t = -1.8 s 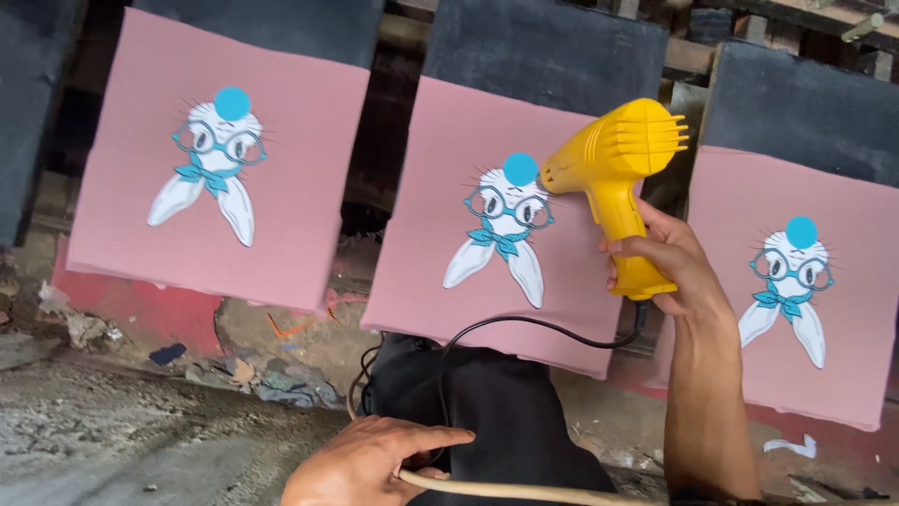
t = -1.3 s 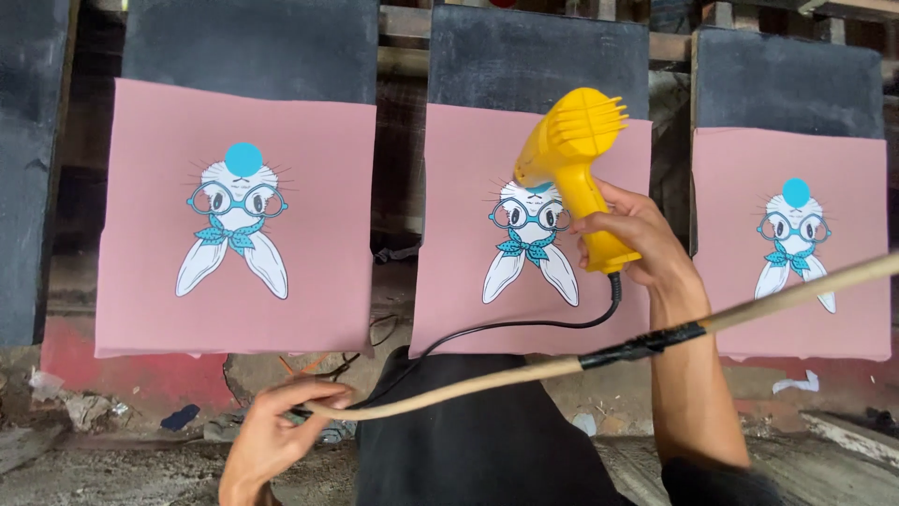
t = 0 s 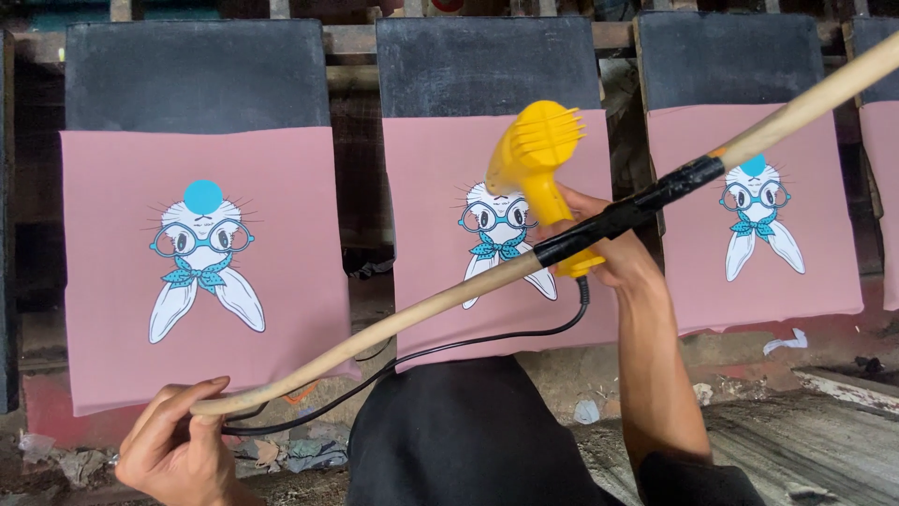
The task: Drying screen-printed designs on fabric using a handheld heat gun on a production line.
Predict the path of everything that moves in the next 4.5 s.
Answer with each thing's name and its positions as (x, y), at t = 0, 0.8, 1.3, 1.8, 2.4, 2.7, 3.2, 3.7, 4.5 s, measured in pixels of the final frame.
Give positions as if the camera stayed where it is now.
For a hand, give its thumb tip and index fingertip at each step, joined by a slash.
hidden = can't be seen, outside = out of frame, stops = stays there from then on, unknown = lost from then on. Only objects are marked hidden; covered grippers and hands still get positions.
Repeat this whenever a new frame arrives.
yellow heat gun: (538, 164) (583, 175) (565, 179) (534, 182) (593, 183) (532, 211) (496, 203) (534, 190) (526, 266)
beige power cable with black tape: (513, 268) (521, 258) (523, 273) (525, 236) (535, 235) (534, 209) (537, 240) (537, 239) (530, 240)
left hand: (218, 389)/(219, 379) (227, 407)/(222, 387) (225, 419)/(223, 394) (234, 404)/(234, 378) (246, 390)/(244, 369) (250, 375)/(249, 365) (255, 392)/(254, 374) (261, 394)/(258, 377) (267, 383)/(266, 376)
right hand: (551, 222)/(527, 187) (586, 243)/(579, 219) (586, 244)/(567, 214) (548, 251)/(538, 220) (598, 254)/(586, 222) (555, 278)/(534, 226) (527, 271)/(515, 242) (553, 264)/(540, 248) (563, 332)/(535, 271)

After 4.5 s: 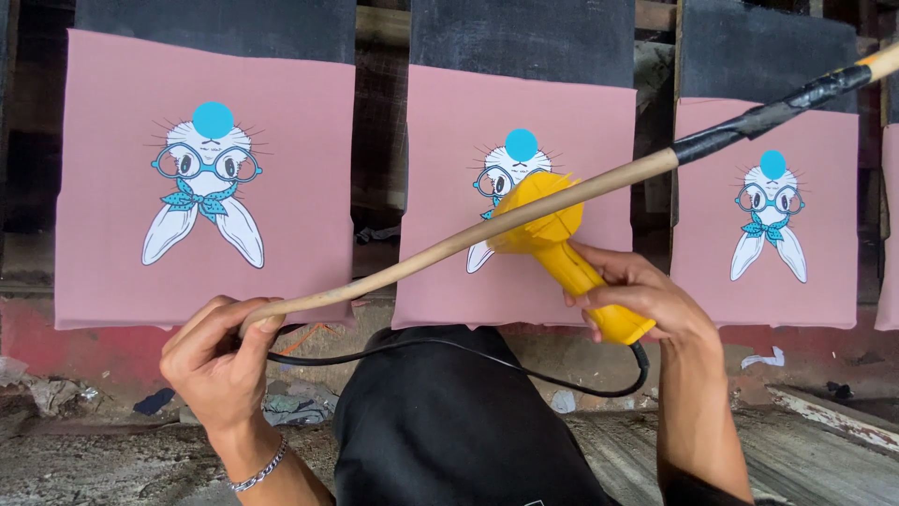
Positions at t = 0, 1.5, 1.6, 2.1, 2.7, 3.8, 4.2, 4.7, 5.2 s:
yellow heat gun: (548, 232) (537, 269) (525, 285) (546, 253) (588, 204) (605, 220) (626, 235) (622, 193) (633, 170)
beige power cable with black tape: (562, 200) (557, 176) (556, 174) (539, 174) (530, 171) (499, 153) (502, 160) (551, 190) (651, 355)
left hand: (276, 308)/(274, 303) (283, 297)/(282, 293) (283, 297)/(281, 293) (281, 297)/(276, 292) (280, 291)/(272, 288) (274, 275)/(267, 267) (274, 277)/(267, 271) (296, 308)/(292, 296) (414, 426)/(407, 423)
right hand: (579, 301)/(555, 239) (568, 340)/(540, 276) (563, 348)/(533, 287) (575, 323)/(552, 259) (589, 281)/(581, 217) (618, 297)/(604, 239) (639, 309)/(621, 249) (636, 259)/(615, 205) (649, 238)/(627, 187)

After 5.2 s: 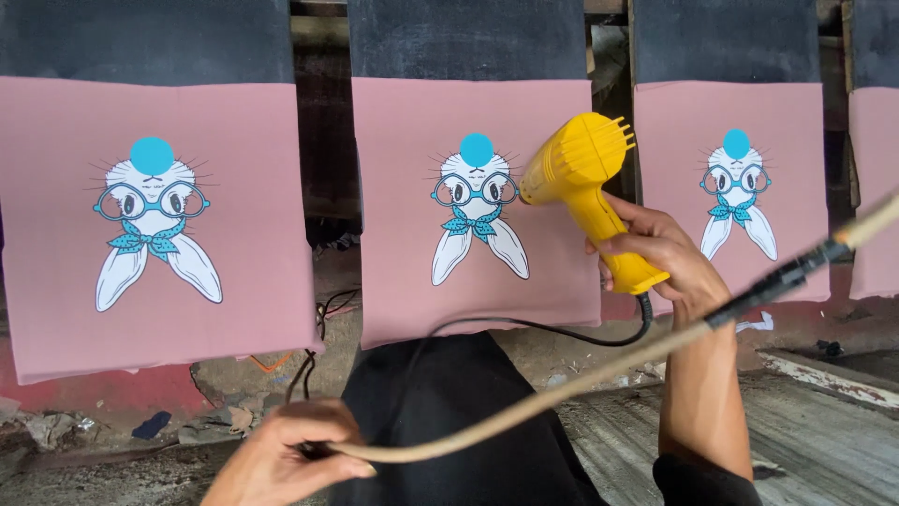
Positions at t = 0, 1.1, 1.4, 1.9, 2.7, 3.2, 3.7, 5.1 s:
yellow heat gun: (582, 179) (168, 173) (3, 161) outside outside outside (78, 151) outside
beige power cable with black tape: (604, 374) outside outside (43, 442) outside outside outside outside
left hand: (368, 472)/(366, 466) outside/(115, 488) outside outside outside outside outside outside
right hand: (601, 248)/(579, 194) (208, 262)/(196, 210) (37, 249)/(36, 192) outside outside outside/(48, 166) (101, 240)/(112, 210) outside

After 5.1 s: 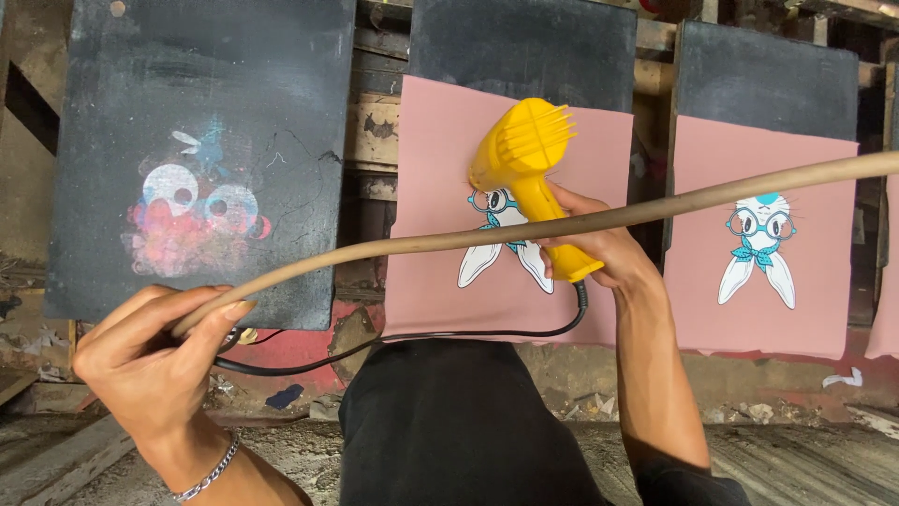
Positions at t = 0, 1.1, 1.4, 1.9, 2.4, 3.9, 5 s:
yellow heat gun: (527, 164) (563, 184) (592, 196) (572, 193) (521, 200) (556, 253) (516, 286)
left hand: (246, 291)/(218, 287) (256, 294)/(230, 287) (266, 290)/(238, 283) (269, 296)/(242, 288) (270, 300)/(246, 292) (287, 301)/(261, 294) (297, 303)/(273, 292)
right hand: (541, 243)/(521, 183) (576, 262)/(561, 215) (598, 273)/(584, 232) (586, 271)/(574, 248) (546, 275)/(531, 236) (585, 327)/(562, 263) (552, 350)/(520, 284)

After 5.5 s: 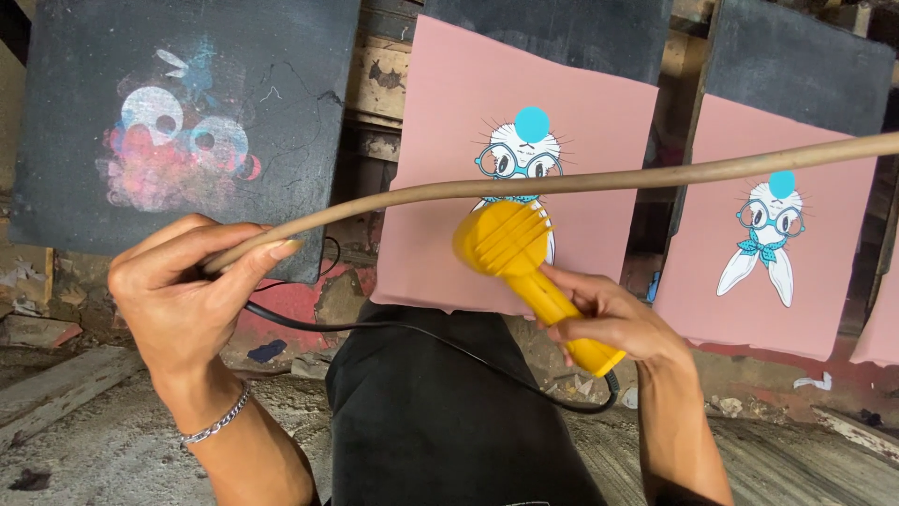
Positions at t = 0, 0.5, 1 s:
yellow heat gun: (520, 263) (545, 244) (583, 209)
beige power cable with black tape: (541, 186) (553, 185) (563, 174)
right hand: (554, 337)/(525, 262) (570, 318)/(546, 248) (599, 296)/(582, 222)

